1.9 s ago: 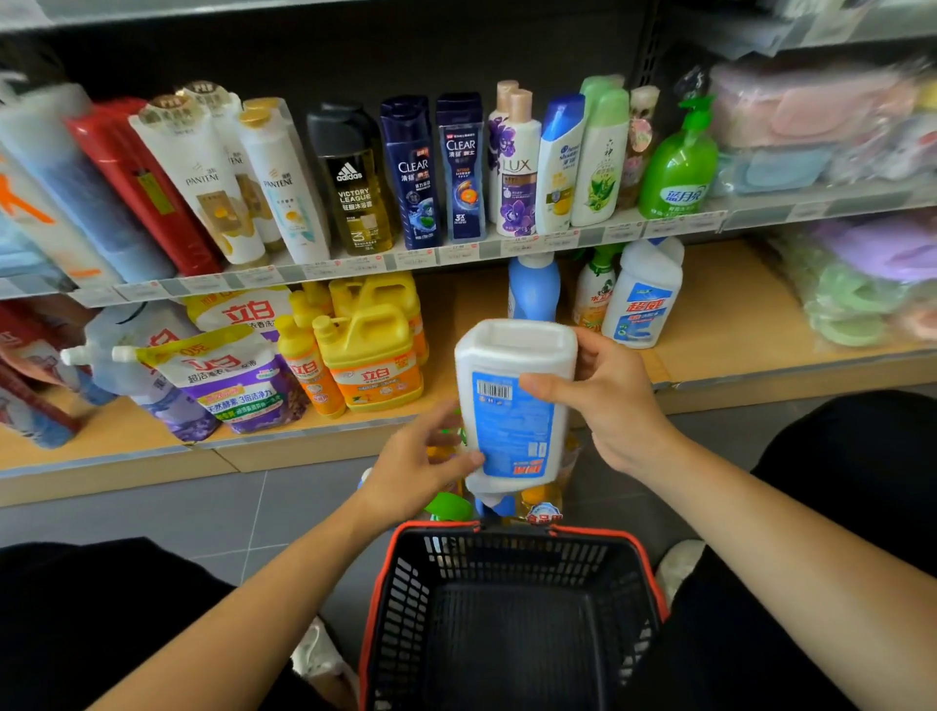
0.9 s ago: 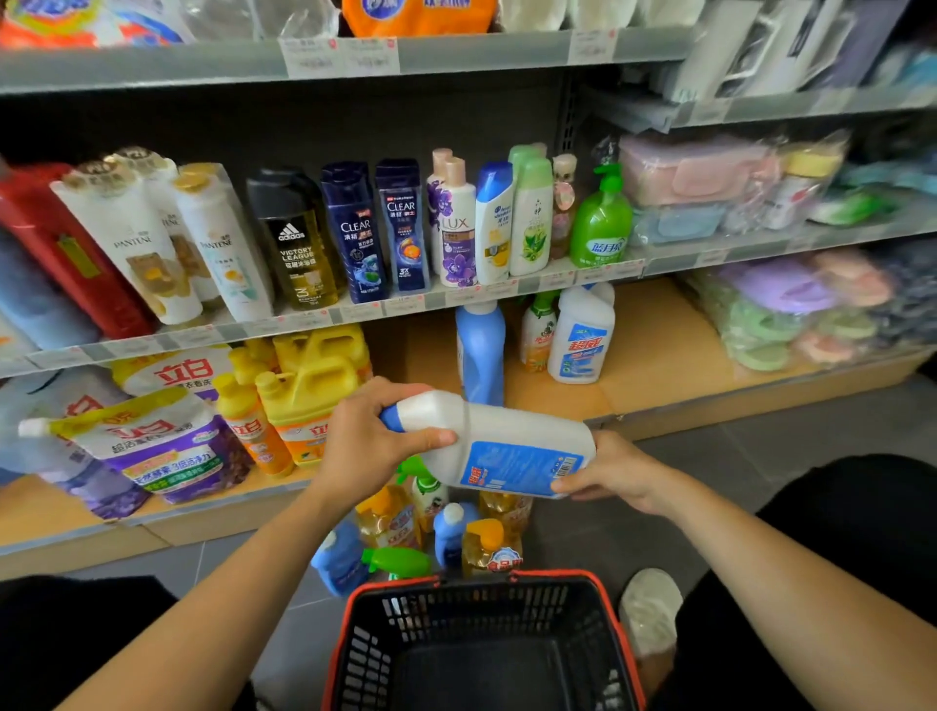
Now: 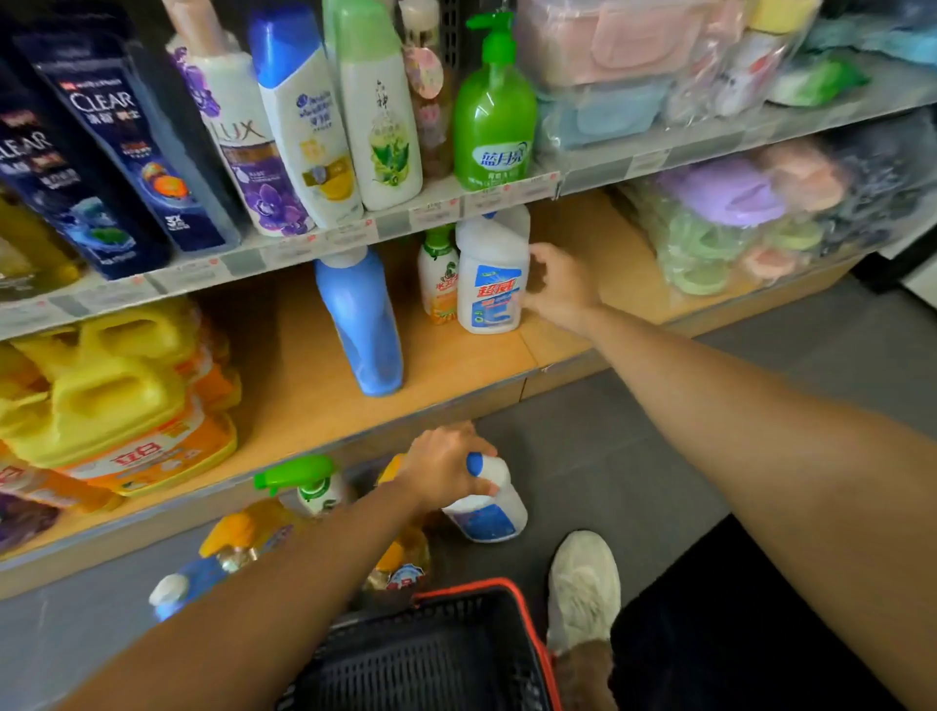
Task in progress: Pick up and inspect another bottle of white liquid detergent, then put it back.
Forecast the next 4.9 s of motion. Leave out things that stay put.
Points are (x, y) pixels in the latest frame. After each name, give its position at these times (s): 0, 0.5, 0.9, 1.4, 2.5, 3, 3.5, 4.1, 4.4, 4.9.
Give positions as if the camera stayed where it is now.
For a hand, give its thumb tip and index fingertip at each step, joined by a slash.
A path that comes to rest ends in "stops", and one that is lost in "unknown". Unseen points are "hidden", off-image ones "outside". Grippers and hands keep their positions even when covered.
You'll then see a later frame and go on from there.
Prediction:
white detergent bottle with blue cap: (486, 501) (508, 482) (474, 537) stops
white detergent bottle with blue cap: (492, 279) (488, 288) (470, 332) (321, 554) (280, 612) (247, 637) (257, 633) (280, 539) (284, 436) (250, 460)
left hand: (502, 483)/(498, 445) (532, 469)/(526, 436) (457, 448)/(457, 420) (293, 470)/(320, 417) (128, 457)/(174, 430) (62, 457)/(146, 421) (154, 488)/(152, 472) (205, 510)/(222, 434) (301, 594)/(311, 527) (223, 517)/(180, 468)
right hand: (511, 303)/(524, 256) (479, 306)/(501, 265) (471, 341)/(469, 299) (356, 521)/(340, 450) (271, 576)/(278, 492) (279, 579)/(265, 497) (269, 587)/(268, 509) (295, 504)/(309, 423) (334, 397)/(341, 356) (327, 440)/(353, 400)

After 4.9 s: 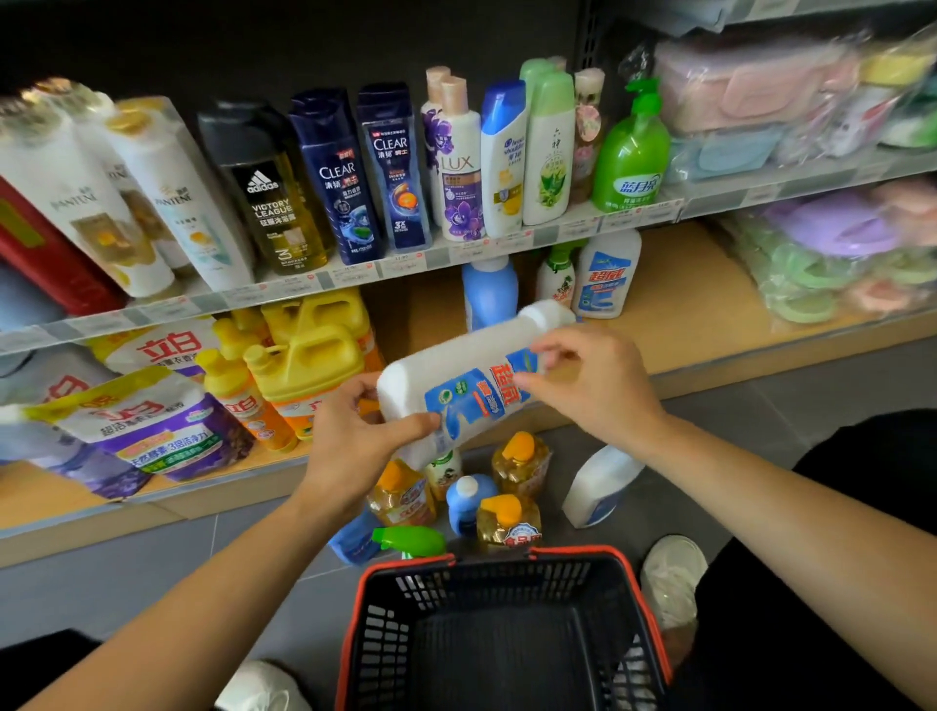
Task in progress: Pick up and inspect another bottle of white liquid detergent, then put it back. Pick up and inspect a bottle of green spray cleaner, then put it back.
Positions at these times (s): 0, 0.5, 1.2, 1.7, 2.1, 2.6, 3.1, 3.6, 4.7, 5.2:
white detergent bottle with blue cap: (471, 378) (472, 420) (501, 406) (513, 403) (517, 411) (539, 368) (574, 358) (578, 391) (571, 452) (571, 452)
left hand: (439, 422)/(403, 390) (479, 410)/(461, 374) (459, 423)/(466, 376) (448, 404)/(457, 354) (466, 399)/(473, 356) (523, 476)/(515, 441) (519, 439)/(511, 419) (576, 379)/(559, 365) (548, 455)/(539, 441) (543, 455)/(531, 449)
right hand: (514, 377)/(529, 353) (480, 465)/(471, 378) (487, 439)/(492, 361) (501, 415)/(511, 348) (505, 423)/(512, 359) (546, 350)/(564, 309) (627, 339)/(642, 307) (620, 433)/(622, 415) (593, 356)/(601, 341) (531, 298)/(574, 270)

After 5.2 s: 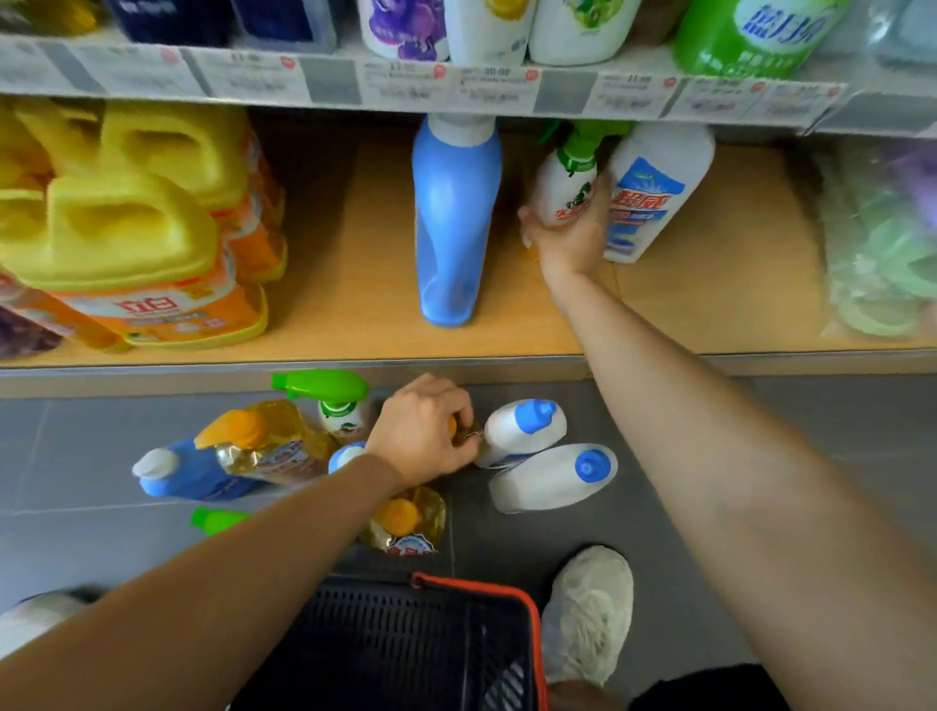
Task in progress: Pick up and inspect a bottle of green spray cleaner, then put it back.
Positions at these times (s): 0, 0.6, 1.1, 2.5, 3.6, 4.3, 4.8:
spray bottle with green trigger and orange label: (564, 186) (558, 248) (521, 352) hidden hidden hidden hidden
left hand: (474, 441)/(459, 430) (477, 438)/(466, 422) (459, 343)/(434, 273) (67, 327)/(83, 281) (262, 510)/(287, 479) (208, 520)/(299, 462) (253, 502)/(216, 352)
right hand: (520, 209)/(597, 180) (535, 269)/(579, 229) (521, 343)/(552, 260) (251, 561)/(277, 436) (291, 463)/(343, 396) (362, 402)/(396, 333) (356, 440)/(387, 419)

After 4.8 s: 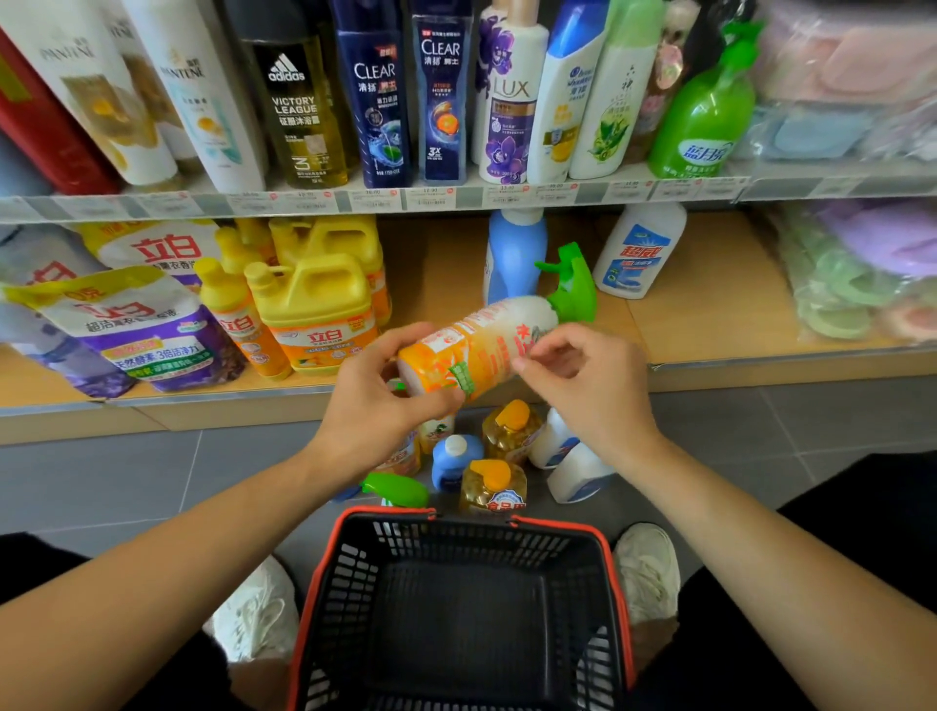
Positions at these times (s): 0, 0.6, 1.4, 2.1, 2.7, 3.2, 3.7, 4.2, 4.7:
white detergent bottle with blue cap: (580, 475) (580, 475) (580, 475) (580, 475) (580, 475) (580, 475) (580, 475) (619, 454) (610, 460)
spray bottle with green trigger and orange label: (490, 343) (511, 386) (487, 401) (502, 383) (511, 378) (527, 352) (569, 355) (549, 434) (543, 468)
left hand: (463, 398)/(434, 328) (481, 380)/(466, 349) (467, 351)/(473, 336) (461, 379)/(459, 361) (474, 405)/(462, 347) (472, 451)/(469, 409) (479, 391)/(483, 372) (534, 402)/(528, 392) (552, 469)/(548, 440)
right hand: (513, 363)/(527, 353) (488, 432)/(496, 345) (480, 449)/(479, 362) (479, 426)/(493, 351) (506, 390)/(517, 334) (555, 338)/(564, 296) (635, 335)/(625, 329) (622, 436)/(624, 415) (628, 432)/(627, 419)

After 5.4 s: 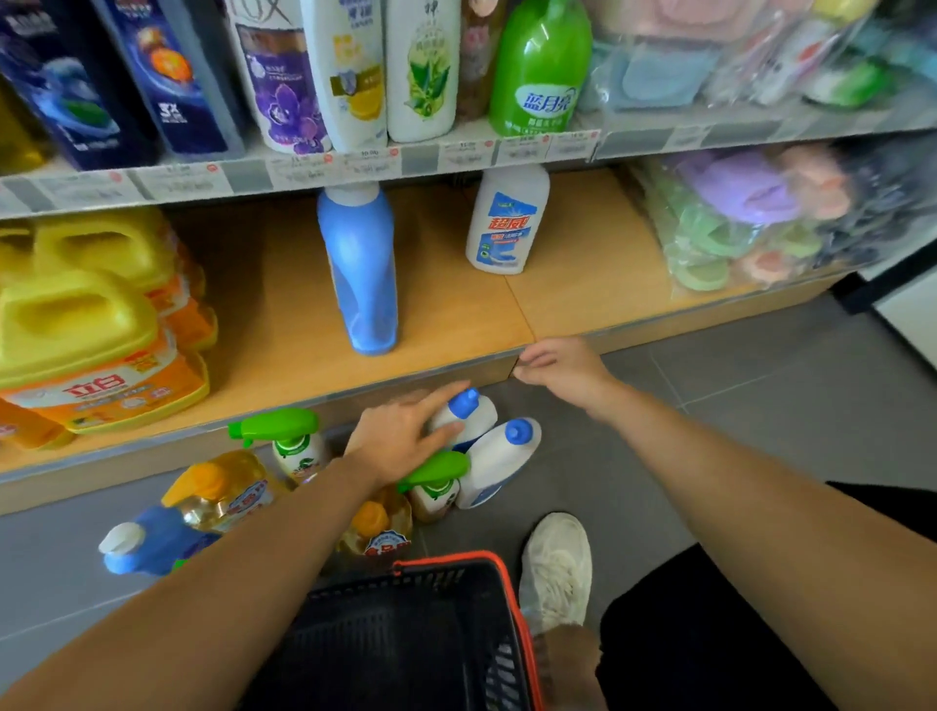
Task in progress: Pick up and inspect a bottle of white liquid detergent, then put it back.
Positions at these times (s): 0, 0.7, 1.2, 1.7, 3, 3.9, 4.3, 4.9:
white detergent bottle with blue cap: (507, 220) (498, 217) (494, 241) (488, 260) (157, 645) (185, 592) (186, 574) (199, 489)
left hand: (460, 423)/(466, 379) (456, 403)/(448, 383) (459, 408)/(449, 392) (462, 411)/(451, 396) (88, 372)/(168, 361) (127, 413)/(114, 384) (55, 373)/(121, 330) (224, 470)/(255, 424)
right hand: (511, 373)/(517, 360) (485, 263)/(510, 244) (474, 282)/(504, 259) (483, 299)/(510, 260) (338, 543)/(304, 463) (280, 556)/(280, 464) (299, 527)/(295, 446) (279, 465)/(296, 385)

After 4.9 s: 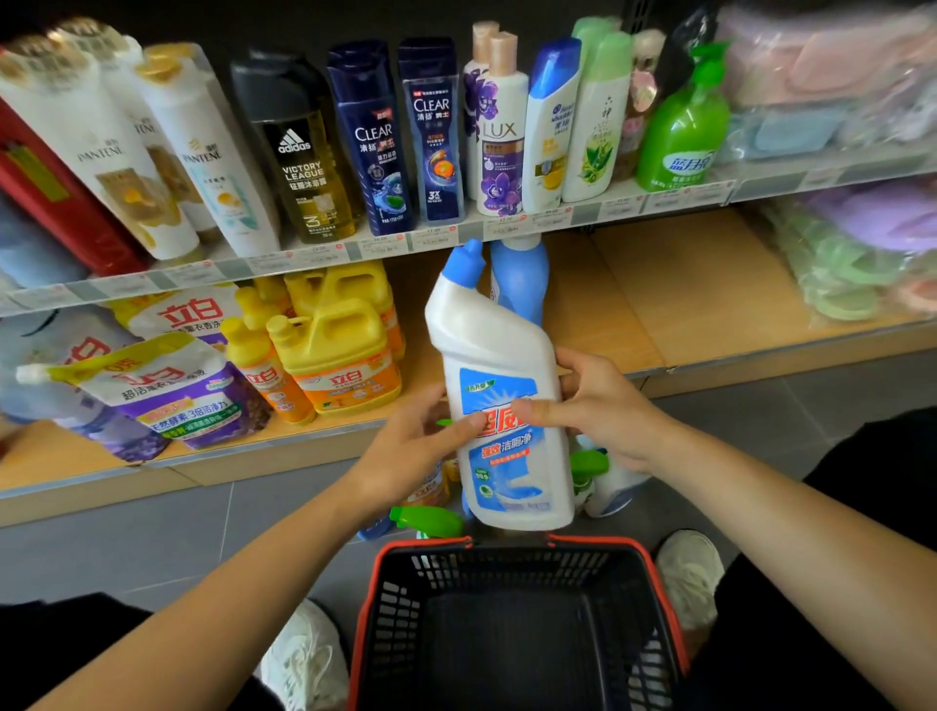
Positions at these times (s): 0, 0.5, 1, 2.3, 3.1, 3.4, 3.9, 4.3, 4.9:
white detergent bottle with blue cap: (501, 403) (496, 386) (512, 381) (544, 417) (539, 396) (541, 390) (546, 379) (579, 360) (669, 412)
left hand: (478, 413)/(484, 392) (477, 397)/(486, 413) (502, 449)/(472, 367) (516, 426)/(534, 370) (493, 402)/(484, 332) (500, 433)/(492, 380) (493, 400)/(494, 376) (521, 496)/(518, 455) (588, 418)/(590, 394)
right hand: (517, 410)/(512, 367) (537, 374)/(522, 360) (533, 400)/(527, 382) (530, 453)/(524, 368) (539, 425)/(546, 355) (542, 403)/(551, 349) (570, 345)/(574, 314) (610, 327)/(651, 290) (737, 397)/(736, 414)

